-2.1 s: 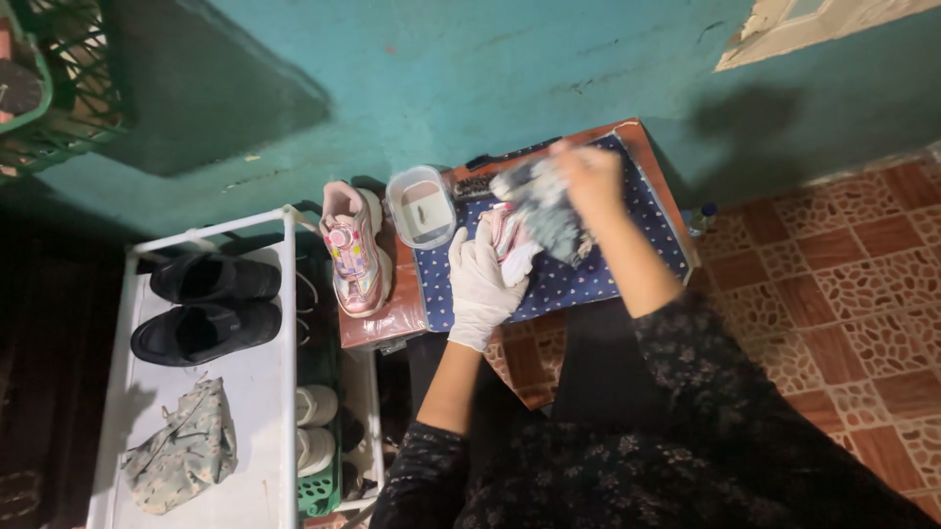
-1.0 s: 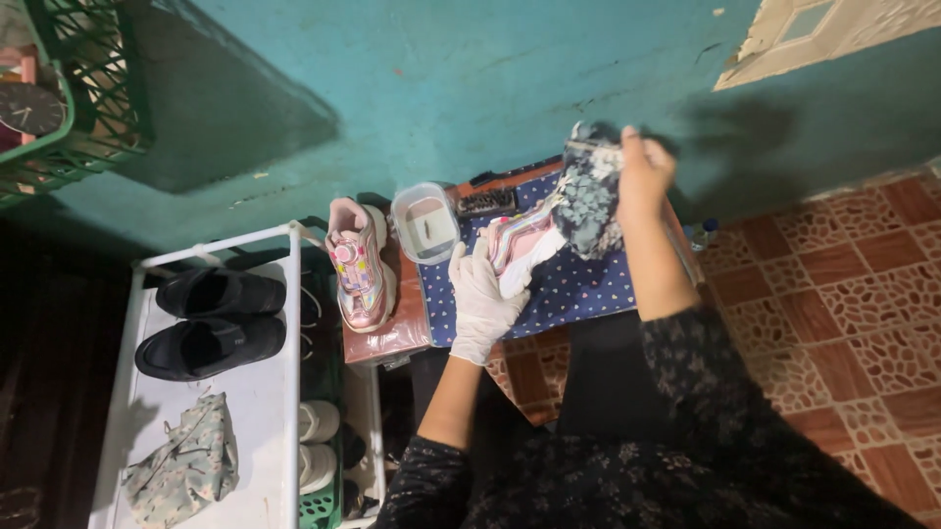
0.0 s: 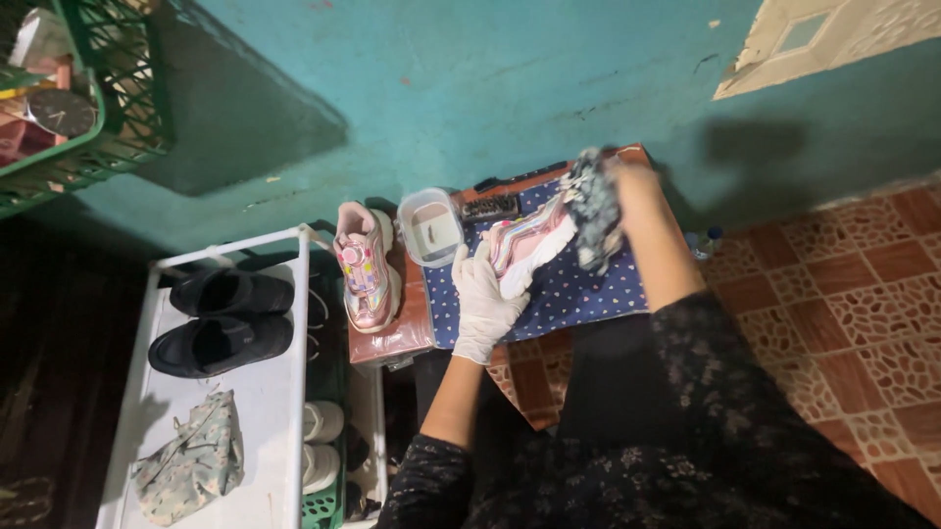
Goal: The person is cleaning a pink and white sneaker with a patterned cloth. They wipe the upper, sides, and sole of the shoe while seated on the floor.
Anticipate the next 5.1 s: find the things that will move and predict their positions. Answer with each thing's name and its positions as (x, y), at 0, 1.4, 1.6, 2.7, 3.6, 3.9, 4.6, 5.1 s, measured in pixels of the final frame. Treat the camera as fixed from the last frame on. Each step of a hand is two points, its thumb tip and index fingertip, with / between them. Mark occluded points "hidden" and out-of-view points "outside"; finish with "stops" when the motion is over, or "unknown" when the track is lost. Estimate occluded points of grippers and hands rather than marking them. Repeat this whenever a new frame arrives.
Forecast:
pink and white sneaker: (534, 241) (532, 248) (519, 266) (532, 239) (528, 247) (538, 229) (531, 245) (519, 255)
dark floral patterned cloth: (593, 209) (585, 271) (540, 217) (534, 264) (562, 202) (543, 256) (564, 197) (566, 227)
right hand: (609, 179)/(608, 181) (577, 220)/(587, 236) (546, 210)/(554, 197) (515, 278)/(537, 288) (556, 239)/(562, 231) (528, 294)/(536, 292) (574, 223)/(572, 204) (551, 267)/(539, 254)

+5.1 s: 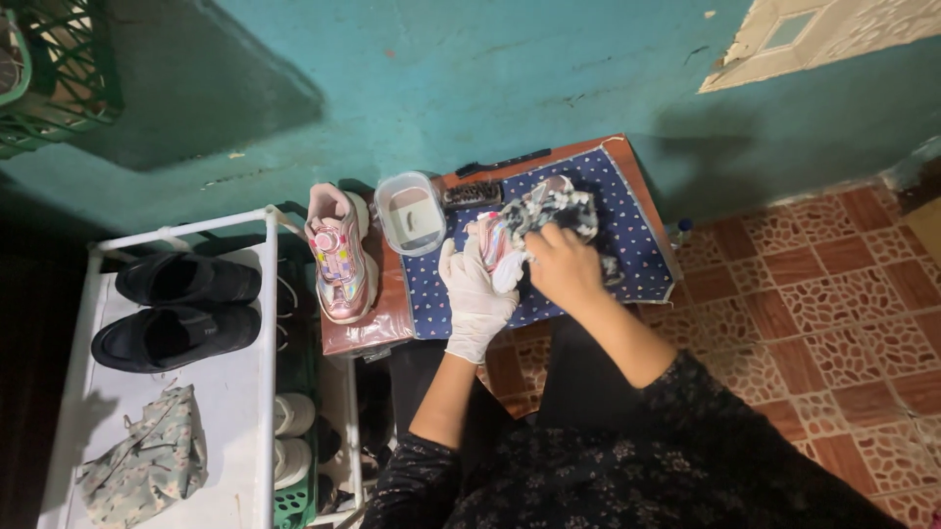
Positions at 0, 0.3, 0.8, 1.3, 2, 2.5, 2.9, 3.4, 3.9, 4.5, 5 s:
pink and white sneaker: (506, 245) (528, 219) (532, 231) (529, 232) (524, 237) (530, 234) (521, 244) (530, 232) (507, 261) (523, 233) (525, 245)
dark floral patterned cloth: (553, 217) (527, 249) (612, 130) (537, 166) (538, 186) (575, 170) (546, 182) (631, 138) (540, 198) (591, 185) (560, 208)
right hand: (536, 258)/(526, 244) (514, 281)/(512, 270) (595, 165)/(607, 149) (541, 158)/(550, 165) (541, 175)/(555, 148) (599, 166)/(604, 167) (552, 224)/(556, 188) (642, 162)/(648, 151) (505, 237)/(504, 207) (622, 161)/(619, 165) (543, 176)/(553, 188)

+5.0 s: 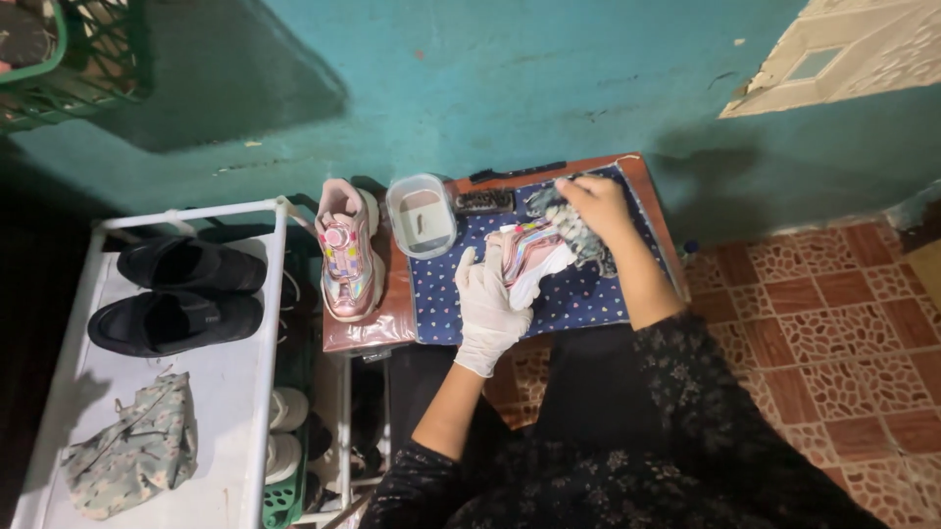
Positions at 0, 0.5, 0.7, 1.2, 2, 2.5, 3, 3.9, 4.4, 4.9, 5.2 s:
pink and white sneaker: (535, 256) (551, 235) (540, 233) (544, 232) (523, 246) (552, 235) (556, 263) (539, 258) (537, 265) stops
dark floral patterned cloth: (570, 220) (618, 179) (585, 191) (641, 184) (566, 215) (561, 261) (666, 278) (581, 211) (562, 217) (573, 209) (575, 222)
left hand: (529, 295)/(492, 239) (531, 289)/(494, 226) (529, 286)/(495, 225) (529, 285)/(495, 230) (516, 290)/(487, 230) (525, 292)/(503, 239) (536, 326)/(535, 277) (533, 306)/(499, 250) stops
right hand: (556, 188)/(564, 200) (575, 140)/(580, 145) (563, 155)/(572, 154) (534, 187)/(551, 172) (596, 179)/(589, 191) (533, 283)/(554, 301) (695, 233)/(687, 243) (590, 177)/(592, 195) (555, 194)/(567, 204) (572, 184)/(578, 191) (563, 196)/(574, 209)

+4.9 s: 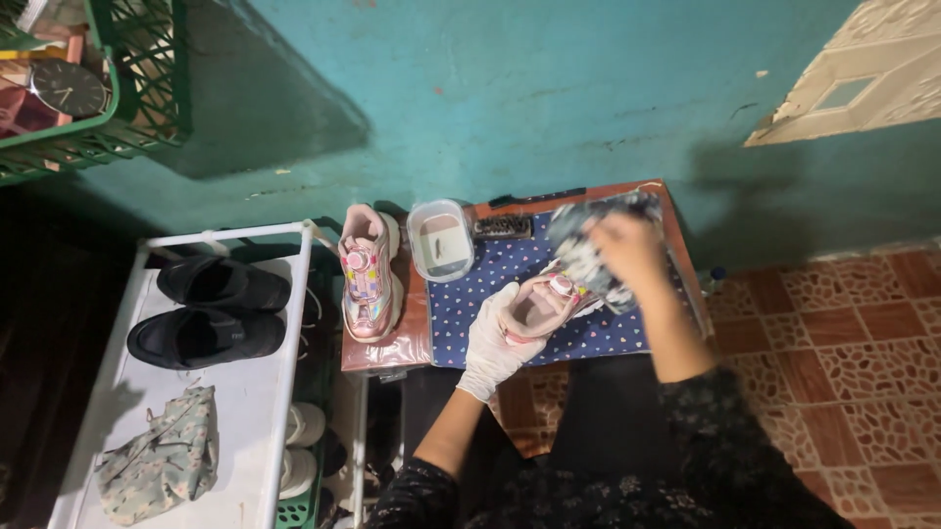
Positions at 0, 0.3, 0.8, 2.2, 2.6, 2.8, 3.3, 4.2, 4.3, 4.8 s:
pink and white sneaker: (548, 300) (548, 300) (549, 300) (558, 295) (549, 304) (549, 301) (546, 306) (532, 312) (539, 305) (517, 331)
dark floral patterned cloth: (591, 247) (593, 258) (593, 260) (600, 253) (590, 262) (592, 267) (588, 270) (576, 280) (580, 278) (561, 286)
left hand: (544, 339)/(512, 285) (545, 340)/(512, 281) (544, 342)/(511, 284) (549, 336)/(516, 282) (563, 335)/(527, 274) (562, 335)/(524, 273) (560, 327)/(538, 276) (552, 339)/(520, 284) stops
right hand: (591, 222)/(596, 228) (581, 232)/(592, 245) (568, 253)/(578, 254) (607, 218)/(607, 235) (580, 248)/(589, 252) (587, 229)/(593, 250) (576, 243)/(584, 244) (584, 243)/(585, 272) (605, 236)/(601, 259) (531, 285)/(543, 284)

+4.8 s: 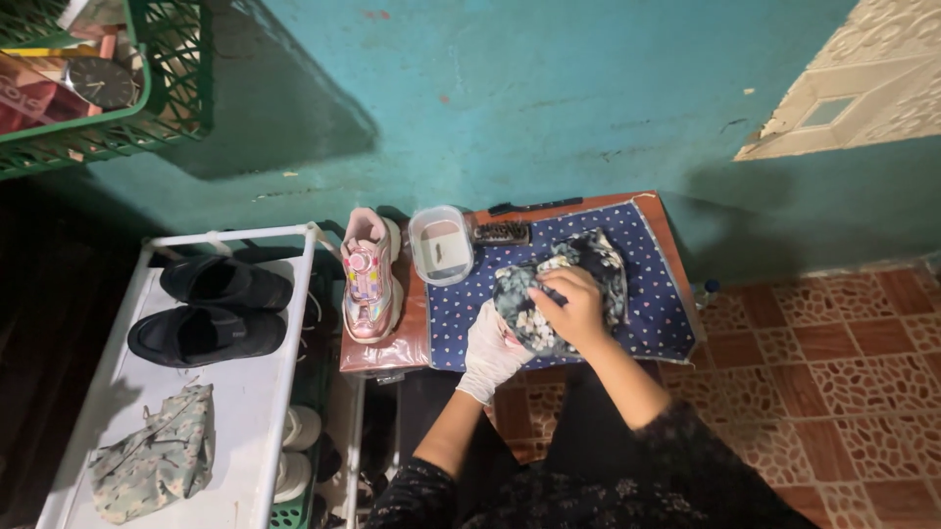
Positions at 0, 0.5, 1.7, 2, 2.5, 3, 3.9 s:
pink and white sneaker: (512, 335) (529, 311) (536, 303) (527, 320) (530, 310) (523, 311) (555, 295)
dark floral patterned cloth: (554, 291) (569, 279) (560, 265) (560, 282) (555, 256) (547, 260) (660, 267)
left hand: (546, 339)/(515, 286) (556, 338)/(520, 279) (546, 340)/(512, 286) (526, 313)/(516, 294) (508, 304)/(499, 291) (549, 349)/(471, 280) (539, 343)/(492, 280)
right hand: (526, 289)/(538, 289) (587, 255)/(585, 270) (568, 226)/(567, 243) (512, 283)/(530, 277) (555, 245)/(549, 231) (550, 243)/(542, 233) (716, 231)/(706, 224)

